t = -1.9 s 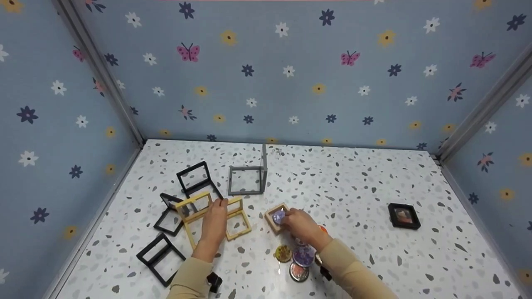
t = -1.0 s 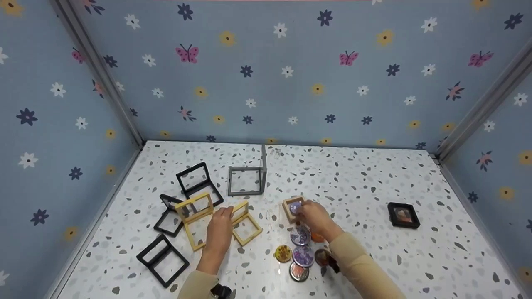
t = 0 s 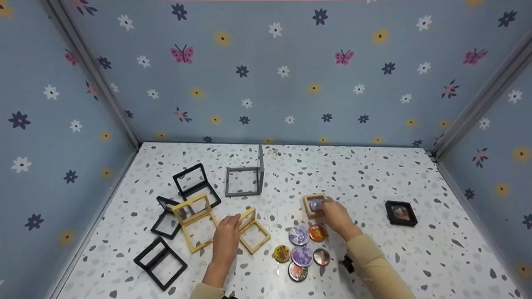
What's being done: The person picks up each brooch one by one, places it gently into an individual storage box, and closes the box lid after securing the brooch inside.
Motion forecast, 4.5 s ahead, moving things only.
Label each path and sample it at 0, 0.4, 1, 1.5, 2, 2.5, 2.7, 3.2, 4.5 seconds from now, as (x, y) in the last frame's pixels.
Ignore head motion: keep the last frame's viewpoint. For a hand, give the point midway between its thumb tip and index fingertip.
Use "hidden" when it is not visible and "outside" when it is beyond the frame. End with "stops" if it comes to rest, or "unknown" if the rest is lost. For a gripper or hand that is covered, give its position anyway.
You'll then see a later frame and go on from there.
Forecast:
tan display box with purple brooch: (314, 206) (327, 205) (343, 207) (355, 208) (362, 210) (366, 211) stops
right hand: (310, 210) (323, 208) (338, 209) (349, 211) (357, 213) (362, 215) (361, 214) (341, 216) (307, 229)

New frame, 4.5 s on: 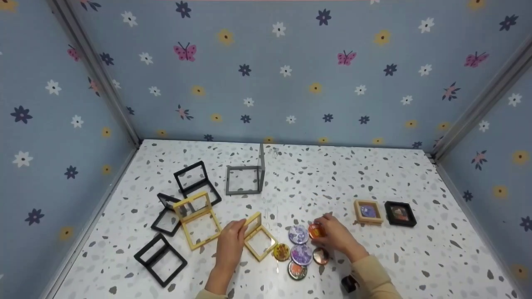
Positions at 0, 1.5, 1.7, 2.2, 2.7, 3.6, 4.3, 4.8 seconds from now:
orange round brooch: (317, 231) (299, 233) (290, 233) (276, 234) (264, 236) (260, 240) stops
right hand: (307, 228) (291, 228) (282, 229) (266, 230) (256, 233) (252, 237) (257, 235) (262, 237)

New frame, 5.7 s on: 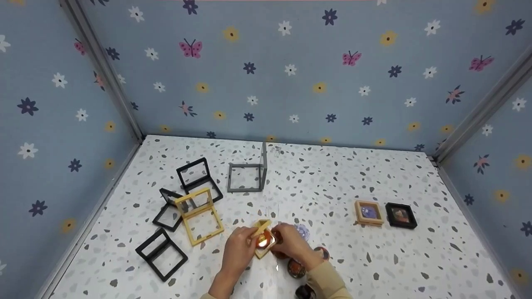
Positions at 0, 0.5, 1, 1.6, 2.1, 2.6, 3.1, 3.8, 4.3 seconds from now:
small yellow display box: (262, 238) (262, 236) (262, 237) (262, 236) (261, 237) (260, 238) (265, 229) (277, 215) (291, 209)
orange round brooch: (263, 240) (263, 240) (263, 240) (263, 240) (261, 238) (260, 238) (266, 229) (278, 215) (292, 208)
left hand: (253, 228) (259, 241) (260, 246) (261, 248) (255, 236) (251, 210) (254, 179) (263, 171) (259, 166)
right hand: (264, 236) (264, 238) (264, 236) (265, 234) (262, 239) (258, 242) (264, 234) (277, 218) (290, 211)

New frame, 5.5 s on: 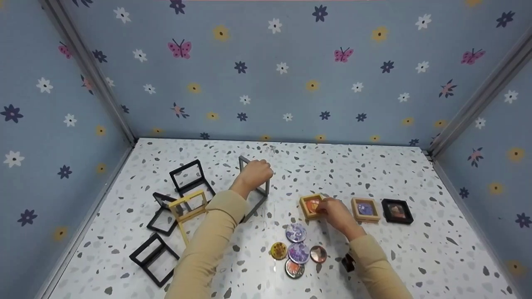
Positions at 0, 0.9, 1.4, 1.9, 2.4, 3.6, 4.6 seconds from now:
small yellow display box: (313, 206) (328, 209) (332, 209) stops
orange round brooch: (313, 205) (329, 208) (332, 208) stops
gray display box: (252, 192) (250, 205) (252, 213) stops
left hand: (260, 171) (257, 174) (255, 176) (250, 178) (243, 188) (222, 192) (223, 193)
right hand: (311, 208) (325, 212) (330, 213) (331, 214) (324, 210) (287, 224) (284, 228)

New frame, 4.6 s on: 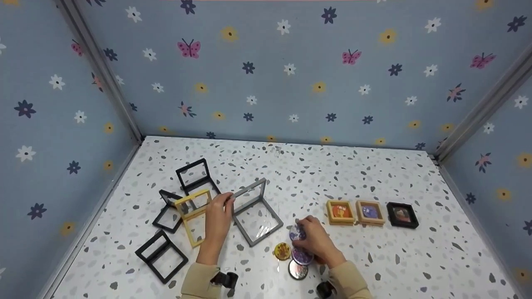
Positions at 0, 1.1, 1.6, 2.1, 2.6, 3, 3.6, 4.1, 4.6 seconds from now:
lavender and white round brooch: (298, 233) (271, 225) (260, 221) (254, 221) stops
left hand: (229, 192) (228, 192) (229, 193) (229, 193) (229, 194) (230, 195) (233, 200) (239, 210) (246, 227)
right hand: (289, 228) (262, 220) (252, 217) (247, 215) (247, 215) (254, 215) (271, 222) stops

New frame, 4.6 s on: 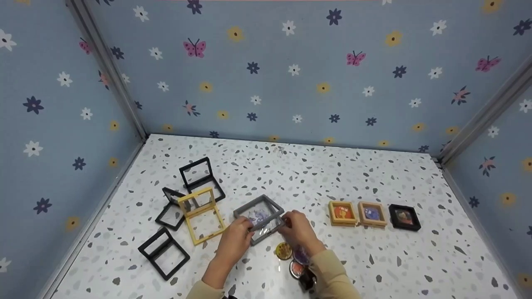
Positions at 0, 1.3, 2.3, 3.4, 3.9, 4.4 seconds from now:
gray display box: (259, 218) (260, 218) (258, 220) (268, 218) (276, 217) (287, 215)
lavender and white round brooch: (258, 218) (258, 218) (260, 219) (269, 218) (277, 217) (288, 215)
large yellow display box: (202, 216) (202, 216) (204, 215) (207, 218) (217, 222) (226, 226)
left hand: (248, 226) (251, 235) (189, 192) (184, 200) (190, 206) (199, 212)
right hand: (275, 222) (276, 218) (267, 225) (273, 229) (280, 228) (289, 226)

